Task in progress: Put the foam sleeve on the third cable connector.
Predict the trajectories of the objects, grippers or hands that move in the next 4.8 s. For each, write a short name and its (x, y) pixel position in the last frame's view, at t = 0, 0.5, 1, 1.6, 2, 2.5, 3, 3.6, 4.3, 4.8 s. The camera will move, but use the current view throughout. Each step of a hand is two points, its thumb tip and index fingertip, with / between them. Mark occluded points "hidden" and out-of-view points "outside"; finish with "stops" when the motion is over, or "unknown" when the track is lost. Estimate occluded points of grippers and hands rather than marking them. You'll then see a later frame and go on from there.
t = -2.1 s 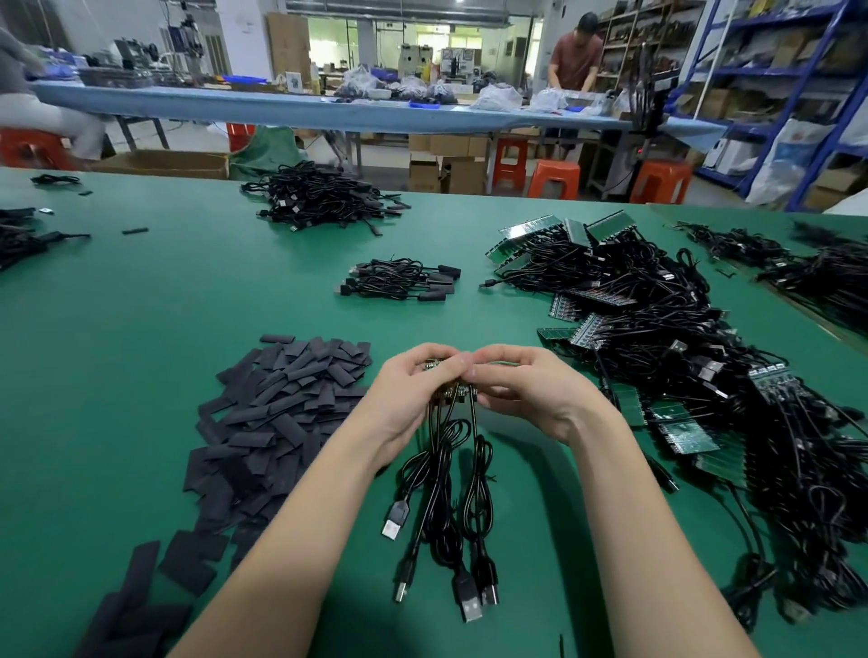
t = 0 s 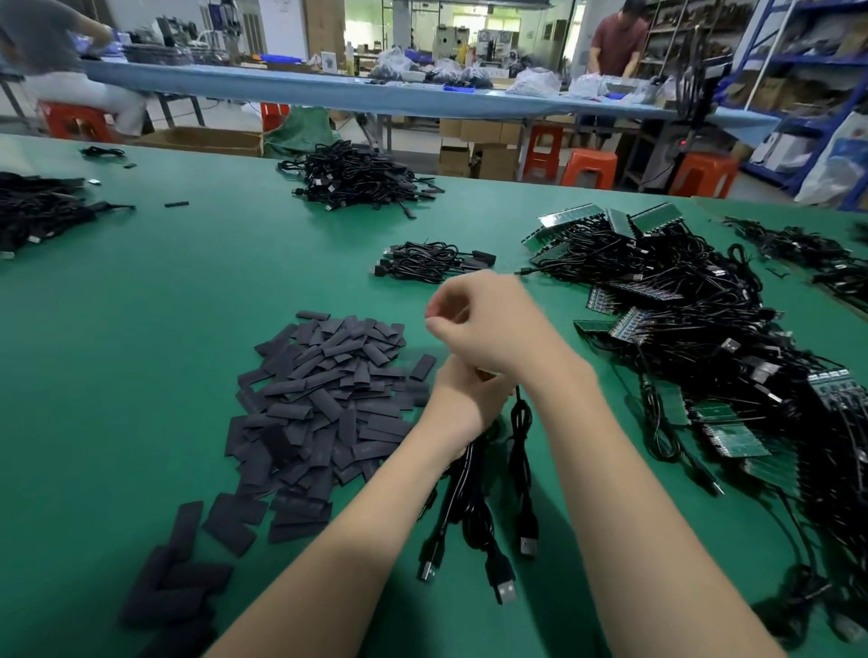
black USB cable with small circuit board: (521, 448) (511, 447) (501, 446) (497, 456) (498, 461) (499, 461) (498, 465) (498, 468) (501, 441) (500, 447)
black USB cable with small circuit board: (479, 522) (478, 521) (476, 520) (465, 523) (464, 522) (463, 521) (462, 524) (459, 526) stops
dark gray foam sleeve: (423, 366) (386, 366) (445, 347) (530, 320) (546, 320) (562, 316) (569, 325) (572, 346) (578, 334) (577, 340)
right hand: (432, 319)/(426, 324) (362, 357)/(384, 342) (448, 287)/(455, 286) (523, 340)/(535, 326) (536, 343)/(531, 325) (563, 328)/(550, 312) (568, 341)/(556, 324) (572, 365)/(556, 343) (577, 343)/(573, 327) (572, 344)/(567, 337)

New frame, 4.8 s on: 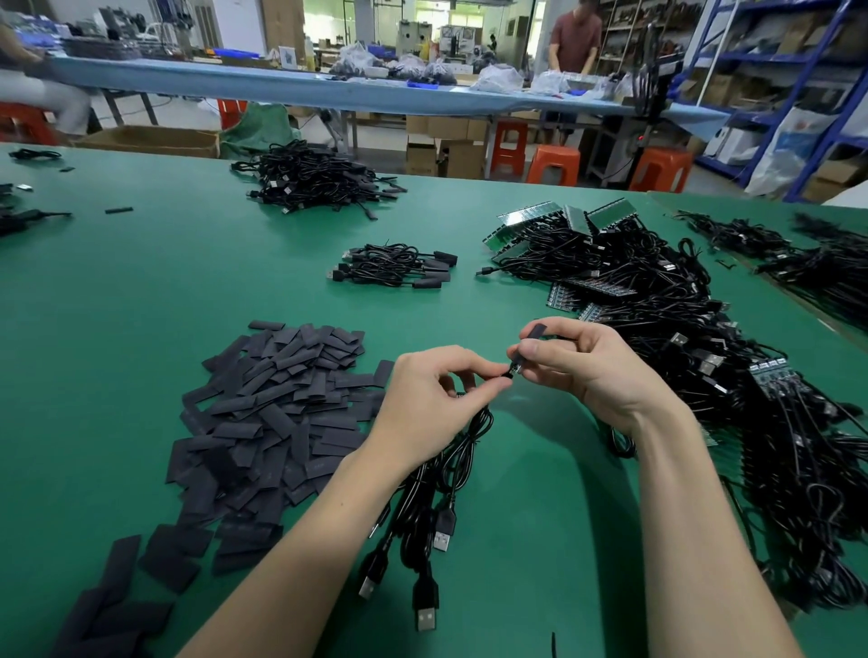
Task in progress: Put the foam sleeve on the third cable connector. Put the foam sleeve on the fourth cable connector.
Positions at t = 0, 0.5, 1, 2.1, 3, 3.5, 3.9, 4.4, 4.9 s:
black USB cable with small circuit board: (458, 454) (461, 454) (464, 448) (464, 450) (490, 416) (490, 287) (403, 277) stops
black USB cable with small circuit board: (406, 488) (406, 487) (406, 479) (406, 478) (417, 467) (417, 467) (417, 467) (417, 467) (424, 467)
dark gray foam sleeve: (529, 343) (518, 353) (504, 341) (496, 341) (521, 323) (499, 271) (450, 289) stops
left hand: (504, 379)/(504, 374) (506, 374)/(497, 372) (499, 365)/(483, 364) (496, 370)/(482, 371) (508, 396)/(499, 381) (485, 294)/(497, 281) (405, 285)/(405, 267) (418, 304)/(409, 296) (471, 350)/(467, 362)
right hand: (525, 348)/(521, 340) (508, 361)/(508, 354) (498, 338)/(495, 309) (497, 337)/(488, 318) (526, 300)/(526, 293) (521, 310)/(495, 333) (500, 327)/(483, 350) (483, 347)/(476, 364) (455, 404)/(467, 391)

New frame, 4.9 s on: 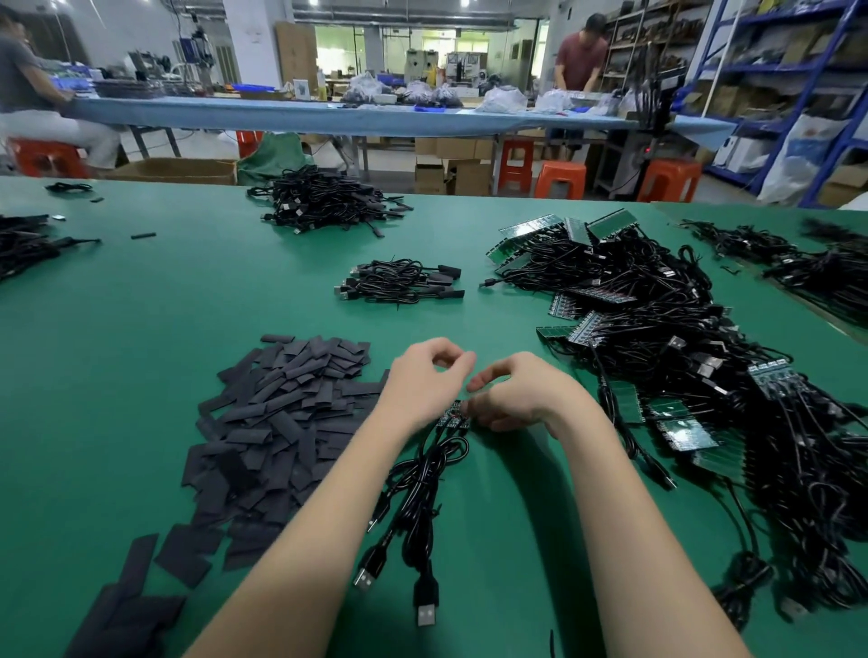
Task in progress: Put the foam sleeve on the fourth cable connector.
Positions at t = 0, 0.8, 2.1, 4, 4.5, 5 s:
black USB cable with small circuit board: (422, 465) (442, 439) (455, 423) hidden hidden (431, 412)
black USB cable with small circuit board: (406, 513) (414, 491) (422, 490) (377, 517) stops
black USB cable with small circuit board: (419, 536) (425, 515) (435, 515) (405, 539) stops
dark gray foam sleeve: hidden hidden hidden (320, 391) (322, 384) (425, 293)
left hand: (471, 357)/(468, 369) (463, 357)/(462, 350) (459, 386)/(442, 366) unknown
right hand: (456, 409)/(468, 397) (461, 365)/(468, 354) (484, 353)/(491, 351) (318, 393)/(313, 373) (336, 374)/(316, 372) (427, 287)/(410, 281)

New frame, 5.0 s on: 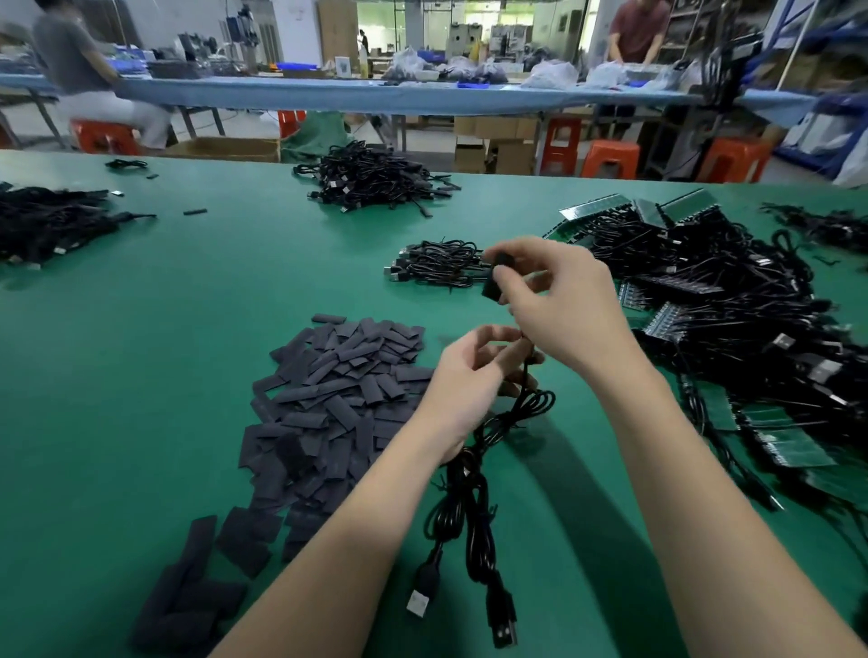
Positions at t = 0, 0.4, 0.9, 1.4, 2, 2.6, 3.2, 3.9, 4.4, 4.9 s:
dark gray foam sleeve: (498, 277) (560, 311) (556, 313) (569, 310) (568, 318) (558, 352) (569, 330) (559, 348) (556, 349) (549, 341)
left hand: (521, 349)/(522, 344) (521, 343)/(527, 344) (525, 353)/(531, 351) (518, 349)/(517, 345) (524, 352)/(521, 348) (527, 361)/(524, 357) (532, 368)/(534, 362) (540, 379)/(538, 372) (538, 380)/(535, 374) (533, 372)/(527, 373)
right hand: (500, 269)/(482, 263) (562, 308)/(560, 296) (560, 326)/(544, 304) (566, 318)/(562, 306) (567, 323)/(558, 316) (557, 366)/(551, 344) (565, 342)/(560, 332) (554, 359)/(556, 353) (550, 361)/(546, 351) (545, 348)/(535, 346)

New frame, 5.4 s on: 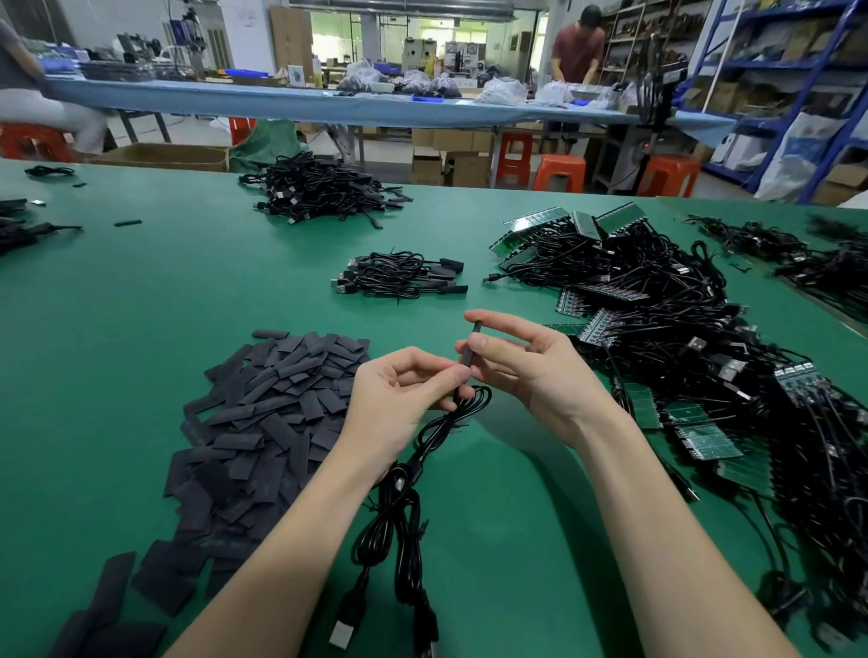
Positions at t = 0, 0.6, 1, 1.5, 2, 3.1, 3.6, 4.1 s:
black USB cable with small circuit board: (452, 417) (452, 416) (453, 418) (453, 412) (464, 358) (400, 310) stops
black USB cable with small circuit board: (376, 536) (376, 536) (376, 536) (376, 536) (376, 536) (376, 536) (379, 525) (421, 465)
black USB cable with small circuit board: (408, 564) (408, 564) (408, 564) (408, 564) (408, 564) (408, 564) (408, 543) (429, 486)
dark gray foam sleeve: (471, 345) (472, 344) (470, 345) (471, 341) (498, 320) (451, 316) stops
left hand: (463, 374)/(459, 375) (463, 374)/(460, 376) (465, 378)/(459, 379) (464, 372)/(458, 369) (447, 370)/(453, 357) (446, 314)/(435, 319) (432, 303)/(429, 311) (461, 343)/(459, 337)
right hand: (473, 341)/(463, 316) (474, 335)/(469, 315) (474, 339)/(467, 321) (468, 334)/(468, 317) (507, 300)/(513, 293) (466, 360)/(459, 360) (394, 403)/(407, 403) (462, 343)/(460, 342)

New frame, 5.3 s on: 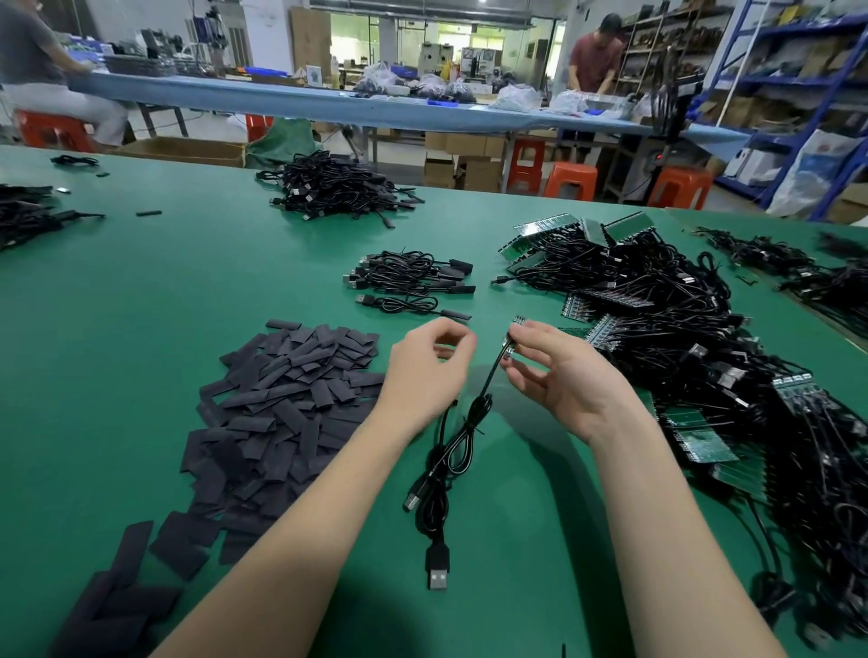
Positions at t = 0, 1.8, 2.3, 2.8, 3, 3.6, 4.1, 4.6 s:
black USB cable with small circuit board: (457, 445) (439, 436) (439, 442) (439, 446) (438, 450) (440, 455) (438, 456) (438, 449)
dark gray foam sleeve: hidden (424, 256) (515, 298) (516, 318) (515, 321) (526, 340) (504, 353) (519, 337)
left hand: (470, 338)/(475, 342) (479, 357)/(480, 358) (471, 352)/(472, 348) (476, 356)/(482, 353) (477, 359)/(485, 356) (487, 378)/(492, 361) (482, 374)/(486, 358) (485, 366)/(482, 357)
right hand: (503, 330)/(509, 327) (407, 266)/(412, 267) (502, 302)/(504, 293) (506, 322)/(508, 317) (503, 322)/(507, 320) (517, 345)/(513, 337) (497, 360)/(491, 354) (507, 338)/(506, 340)

